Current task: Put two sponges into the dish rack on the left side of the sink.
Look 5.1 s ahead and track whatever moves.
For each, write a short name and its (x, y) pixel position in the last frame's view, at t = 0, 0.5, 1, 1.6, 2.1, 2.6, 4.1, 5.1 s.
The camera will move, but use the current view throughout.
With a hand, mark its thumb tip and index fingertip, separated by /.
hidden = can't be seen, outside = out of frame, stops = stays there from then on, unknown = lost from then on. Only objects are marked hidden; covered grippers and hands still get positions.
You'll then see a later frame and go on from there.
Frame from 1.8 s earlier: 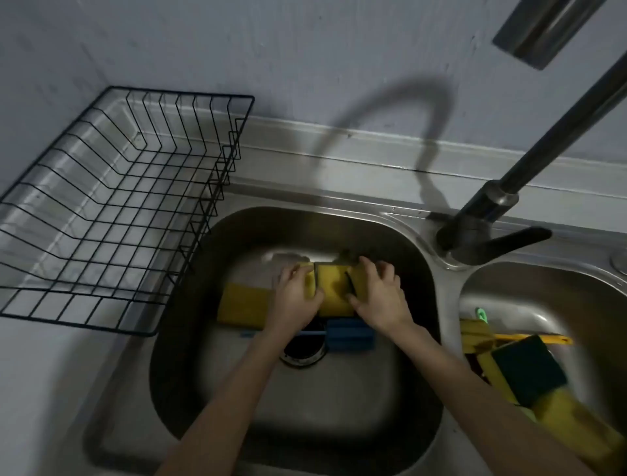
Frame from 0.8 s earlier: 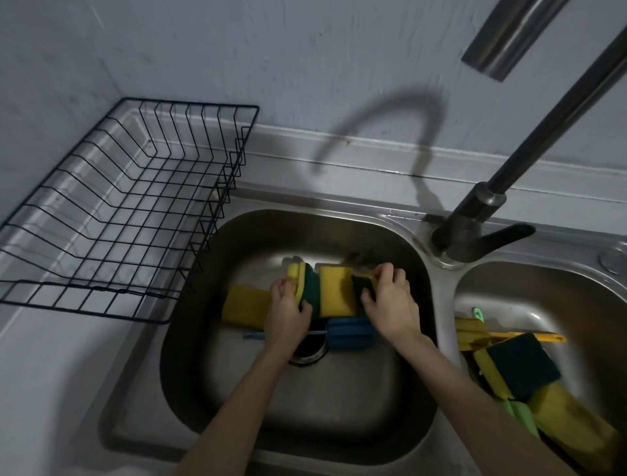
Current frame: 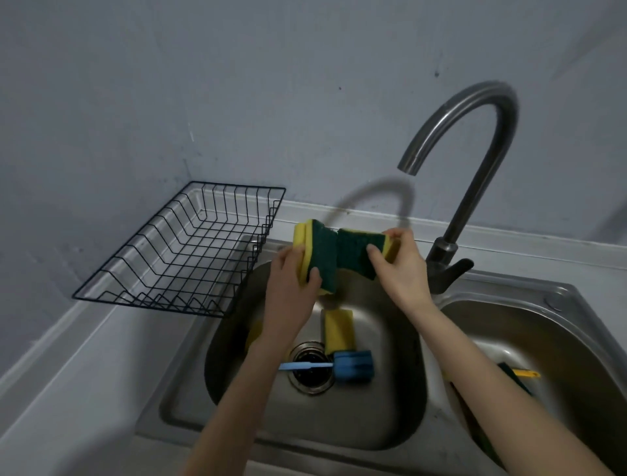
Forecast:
yellow and green sponge: (364, 251) (282, 227) (229, 208) (219, 219) stops
yellow and green sponge: (315, 254) (238, 229) (183, 234) (194, 245) (193, 247) (201, 235) (209, 242) (206, 241)
left hand: (314, 264)/(305, 240) (223, 243)/(203, 210) (165, 234)/(151, 212) (176, 240)/(164, 224) (175, 240)/(163, 225) (184, 229)/(175, 219) (193, 226)/(201, 224) (195, 228)/(200, 224)
right hand: (370, 245)/(382, 234) (279, 213)/(294, 204) (232, 190)/(243, 189) (224, 204)/(235, 211) (226, 212)/(237, 218) (206, 217)/(207, 220) (214, 222)/(206, 219) (212, 223)/(208, 216)

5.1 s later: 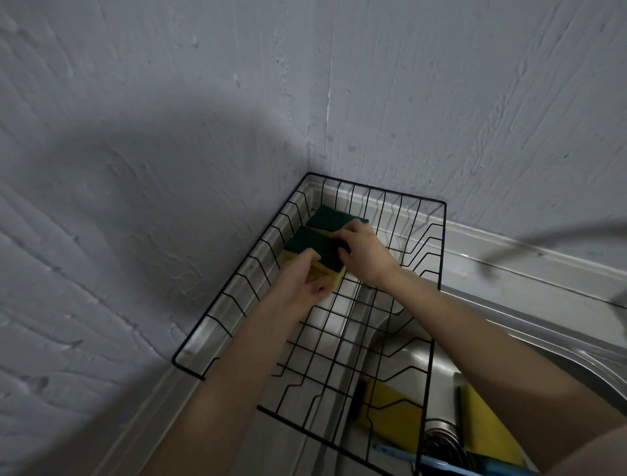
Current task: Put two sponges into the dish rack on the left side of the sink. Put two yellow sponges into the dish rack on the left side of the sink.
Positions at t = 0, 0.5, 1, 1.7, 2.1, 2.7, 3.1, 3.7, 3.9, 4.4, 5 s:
yellow sponge with dark green pad: (488, 427) (488, 427) (488, 427) (488, 427) (486, 420) (482, 426) (497, 442) (557, 453) (575, 454) (602, 414) (383, 286)
yellow and green sponge: (391, 415) (391, 415) (391, 415) (391, 415) (395, 414) (393, 423) (404, 432) (471, 410) (523, 396) (518, 406) (299, 326)
left hand: (325, 259)/(330, 251) (351, 261)/(357, 261) (521, 355)/(505, 332) (473, 414)/(453, 376) (420, 422)/(402, 369) (415, 434)/(391, 393) (423, 440)/(404, 403) (486, 427)/(466, 383) (546, 428)/(508, 365) (551, 458)/(499, 345) (307, 369)/(264, 294)
right hand: (340, 245)/(330, 229) (367, 256)/(355, 232) (512, 329)/(490, 283) (532, 410)/(514, 366) (488, 418)/(480, 371) (473, 419)/(481, 383) (481, 431)/(494, 400) (548, 437)/(555, 384) (567, 437)/(566, 383) (597, 396)/(604, 334) (388, 279)/(419, 240)

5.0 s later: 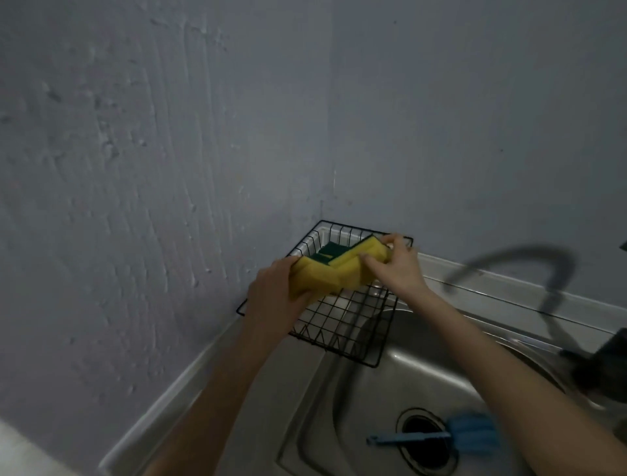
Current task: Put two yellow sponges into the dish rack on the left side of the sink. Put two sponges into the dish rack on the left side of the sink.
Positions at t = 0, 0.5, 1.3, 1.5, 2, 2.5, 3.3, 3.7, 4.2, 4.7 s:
yellow sponge with dark green pad: (360, 263) (327, 271) (318, 283) (317, 282) (315, 280) (311, 285) stops
yellow and green sponge: (313, 278) (295, 274) (298, 289) (299, 291) (303, 296) (312, 315) (305, 317) (306, 313) (288, 308) (288, 308)
left hand: (318, 288)/(298, 255) (299, 279)/(282, 252) (298, 292)/(284, 262) (298, 294)/(285, 263) (302, 300)/(292, 273) (306, 318)/(306, 290) (301, 317)/(303, 303) (313, 306)/(312, 292) (410, 330)/(408, 308) (561, 427)/(551, 389)
right hand: (360, 255)/(379, 240) (319, 282)/(333, 269) (312, 303)/(324, 283) (316, 304)/(327, 284) (323, 288)/(334, 284) (313, 301)/(310, 302) (313, 315)/(329, 304) (324, 300)/(326, 277) (428, 345)/(422, 311) (592, 455)/(571, 401)

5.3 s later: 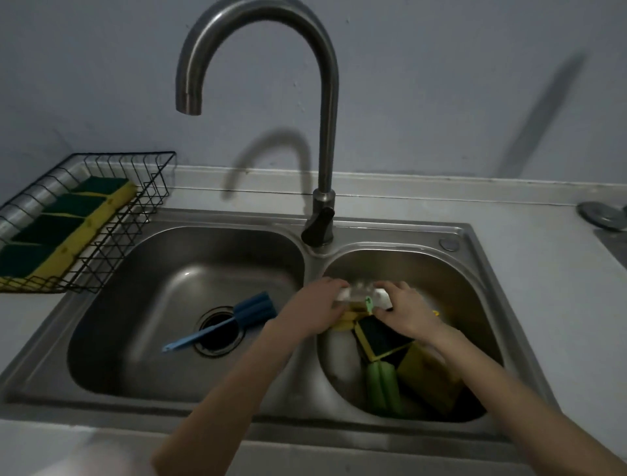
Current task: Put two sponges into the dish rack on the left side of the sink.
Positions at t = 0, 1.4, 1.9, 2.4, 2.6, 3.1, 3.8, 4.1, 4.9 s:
stained yellow and green sponge: (430, 377) (418, 348) (373, 326) (199, 302) (124, 287) (44, 246) (38, 184) (56, 161) (70, 171)
yellow sponge with dark green pad: (381, 337) (393, 299) (326, 283) (134, 280) (50, 272) outside outside outside (0, 194)
left hand: (346, 301)/(349, 277) (387, 322)/(374, 279) (323, 301)/(304, 251) (155, 299)/(133, 248) (84, 287)/(58, 239) outside outside outside (22, 208)/(7, 186)
right hand: (372, 308)/(373, 283) (403, 335)/(405, 313) (365, 307)/(379, 289) (221, 286)/(241, 258) (156, 271)/(177, 243) (79, 224)/(113, 209) (73, 184)/(86, 157) (91, 170)/(91, 143) (111, 183)/(96, 165)

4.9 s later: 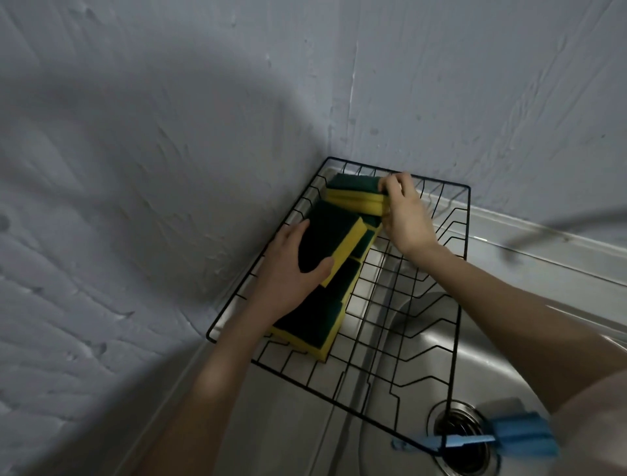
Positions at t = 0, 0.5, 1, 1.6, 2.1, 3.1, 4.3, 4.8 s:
yellow sponge with dark green pad: (332, 240) (334, 240) (334, 236) (358, 226) (350, 222) (347, 221) (356, 223) (366, 232)
left hand: (330, 252)/(307, 210) (335, 253)/(311, 210) (335, 251)/(314, 206) (345, 238)/(343, 199) (326, 226)/(332, 201) (323, 224)/(328, 202) (344, 225)/(338, 194) (411, 254)/(409, 216)
right hand: (389, 216)/(379, 189) (365, 216)/(374, 195) (363, 213)/(374, 191) (375, 212)/(378, 229) (363, 216)/(364, 231) (361, 216)/(370, 207) (380, 230)/(389, 213) (476, 269)/(476, 225)

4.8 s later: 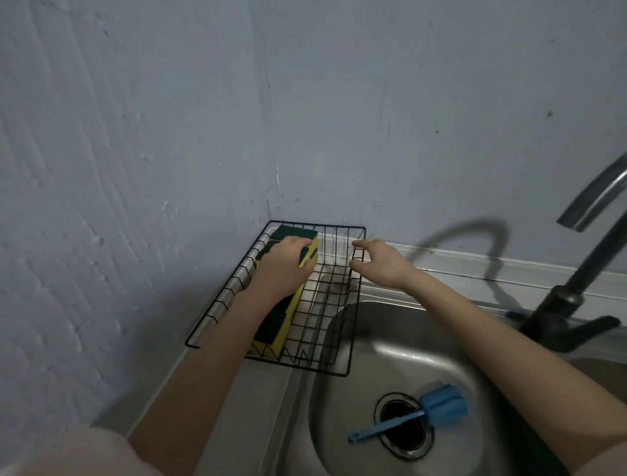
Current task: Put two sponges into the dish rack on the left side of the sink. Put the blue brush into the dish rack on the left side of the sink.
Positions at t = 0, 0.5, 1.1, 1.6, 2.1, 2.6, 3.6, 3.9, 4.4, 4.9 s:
blue sponge-head brush: (422, 413) (422, 413) (422, 413) (422, 412) (424, 410) (437, 382) (382, 245) (365, 231) (345, 232) (350, 247)
left hand: (311, 257)/(310, 239) (383, 313)/(379, 297) (407, 393)/(402, 386) (412, 418)/(401, 403) (416, 415)/(396, 399) (433, 373)/(420, 347) (391, 268)/(378, 228) (370, 262)/(359, 219) (332, 257)/(336, 224) (335, 262)/(338, 240)
right hand: (351, 262)/(352, 241) (423, 314)/(414, 292) (449, 384)/(436, 358) (435, 407)/(422, 383) (441, 407)/(427, 387) (450, 399)/(449, 374) (385, 261)/(391, 249) (365, 245)/(371, 238) (351, 214)/(348, 214) (361, 231)/(361, 234)

